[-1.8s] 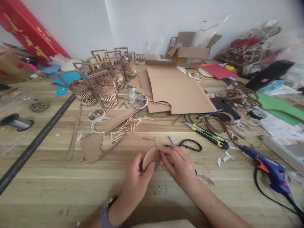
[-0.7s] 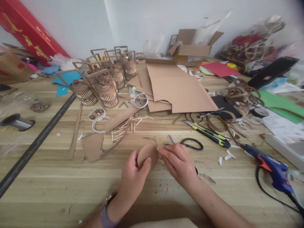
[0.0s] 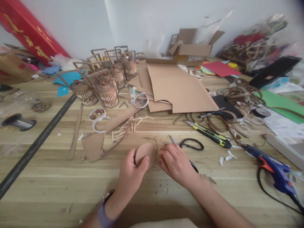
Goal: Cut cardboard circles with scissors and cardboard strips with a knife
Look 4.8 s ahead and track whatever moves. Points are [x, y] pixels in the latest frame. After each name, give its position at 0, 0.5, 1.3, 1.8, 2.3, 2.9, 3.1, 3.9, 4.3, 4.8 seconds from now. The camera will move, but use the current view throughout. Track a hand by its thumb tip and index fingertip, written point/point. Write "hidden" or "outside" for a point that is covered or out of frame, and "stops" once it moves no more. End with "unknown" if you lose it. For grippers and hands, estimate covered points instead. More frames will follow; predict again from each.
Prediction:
round cardboard disc: [145, 156] [152, 162] [157, 164] [155, 164] [158, 167] [143, 151] [143, 151] [162, 167] [152, 159] [144, 141]
left hand: [147, 156]/[142, 159] [149, 162]/[154, 163] [154, 166]/[159, 165] [152, 164]/[157, 165] [155, 168]/[159, 170] [145, 149]/[142, 144] [145, 150]/[143, 148] [149, 171]/[161, 173] [154, 160]/[152, 160] [143, 144]/[141, 138]
right hand: [162, 153]/[158, 159] [158, 155]/[157, 156] [162, 156]/[165, 160] [159, 155]/[162, 157] [163, 157]/[166, 159] [182, 142]/[177, 148] [175, 151]/[171, 157] [157, 158]/[163, 162] [162, 158]/[165, 162] [176, 142]/[177, 148]

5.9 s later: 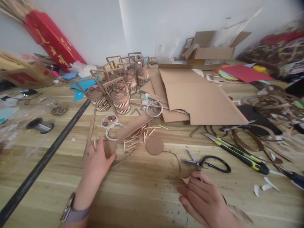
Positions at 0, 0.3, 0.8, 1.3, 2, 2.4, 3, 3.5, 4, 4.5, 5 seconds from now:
cardboard piece with traced circle: [107, 149] [106, 149] [98, 145] [192, 188] [150, 142] [151, 145] [151, 146] [152, 145] [171, 163] [184, 199] [181, 183]
black-handled scissors: [202, 165] [202, 165] [202, 165] [202, 165] [202, 165] [202, 165] [202, 165] [205, 169] [226, 189] [227, 193] [227, 222]
thin curved cardboard trimming: [179, 162] [179, 162] [179, 162] [190, 175] [210, 197] hidden hidden hidden hidden hidden hidden
left hand: [111, 151]/[100, 138] [111, 151]/[100, 138] [99, 148]/[87, 136] [188, 188]/[188, 181] [148, 142]/[150, 134] [151, 144]/[153, 137] [151, 145]/[152, 138] [154, 145]/[153, 138] [188, 179]/[176, 172] [189, 195]/[182, 175] [187, 178]/[176, 161]
right hand: [181, 194]/[176, 195] [183, 193]/[179, 198] [206, 183]/[204, 190] unknown

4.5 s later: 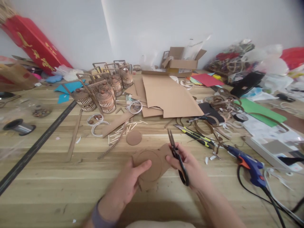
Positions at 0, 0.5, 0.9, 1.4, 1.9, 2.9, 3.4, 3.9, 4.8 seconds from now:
cardboard piece with traced circle: [150, 165] [150, 156] [150, 158] [150, 160] [150, 161] [153, 165] [154, 166] [159, 170] [159, 172]
black-handled scissors: [178, 156] [173, 166] [170, 158] [168, 163] [166, 164] [171, 166] [172, 166] [175, 165] [182, 160]
left hand: [151, 158]/[151, 151] [151, 149]/[148, 143] [151, 150]/[146, 142] [154, 153]/[151, 149] [155, 156]/[152, 153] [157, 159]/[154, 154] [159, 162]/[155, 157] [165, 168]/[163, 160] [164, 167]/[166, 157]
right hand: [166, 155]/[168, 148] [175, 173]/[163, 169] [172, 170]/[163, 172] [169, 175]/[170, 186] [168, 176]/[164, 183] [169, 175]/[176, 189] [171, 174]/[177, 189] [174, 174]/[177, 187] [166, 165]/[168, 156]

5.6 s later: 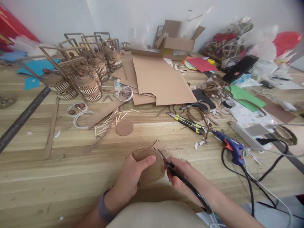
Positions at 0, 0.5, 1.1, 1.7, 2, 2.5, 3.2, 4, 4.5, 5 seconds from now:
right hand: [168, 178]/[166, 175] [167, 180]/[166, 178] [169, 182]/[171, 182] [171, 179]/[169, 182] [172, 179]/[171, 184] [171, 180]/[172, 184] [172, 179]/[173, 185] [176, 180]/[171, 187] [171, 178]/[172, 187] [174, 177]/[176, 187]

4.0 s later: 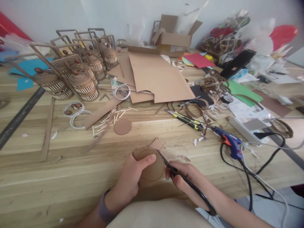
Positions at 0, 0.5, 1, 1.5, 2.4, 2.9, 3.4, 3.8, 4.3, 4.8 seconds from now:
right hand: [175, 178]/[171, 184] [171, 175]/[172, 184] [173, 175]/[176, 184] [172, 173]/[177, 182] [171, 175]/[179, 184] [169, 178]/[178, 186] [169, 176]/[174, 180] [169, 173]/[175, 181] stops

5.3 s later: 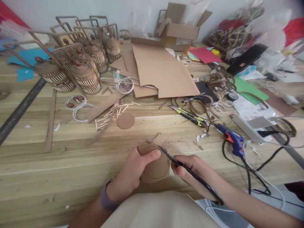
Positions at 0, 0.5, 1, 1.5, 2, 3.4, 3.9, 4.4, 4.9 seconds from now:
cardboard piece with traced circle: [155, 162] [155, 163] [155, 164] [156, 165] [156, 167] [157, 169] [158, 170] stops
black-handled scissors: [179, 164] [180, 165] [182, 167] [182, 166] [182, 167] [184, 166] [186, 168] stops
left hand: [163, 151]/[162, 145] [163, 152]/[162, 147] [162, 150]/[161, 149] [163, 151]/[161, 148] [164, 153]/[161, 147] [165, 156]/[161, 149] [166, 157]/[162, 151] [168, 158]/[166, 149] [169, 160]/[168, 152]
right hand: [176, 168]/[183, 176] [176, 171]/[184, 177] [177, 175]/[182, 178] [173, 174]/[181, 177] [178, 173]/[185, 179] [172, 174]/[187, 178] [170, 174]/[189, 179] [171, 180]/[188, 180] [172, 180]/[191, 178]

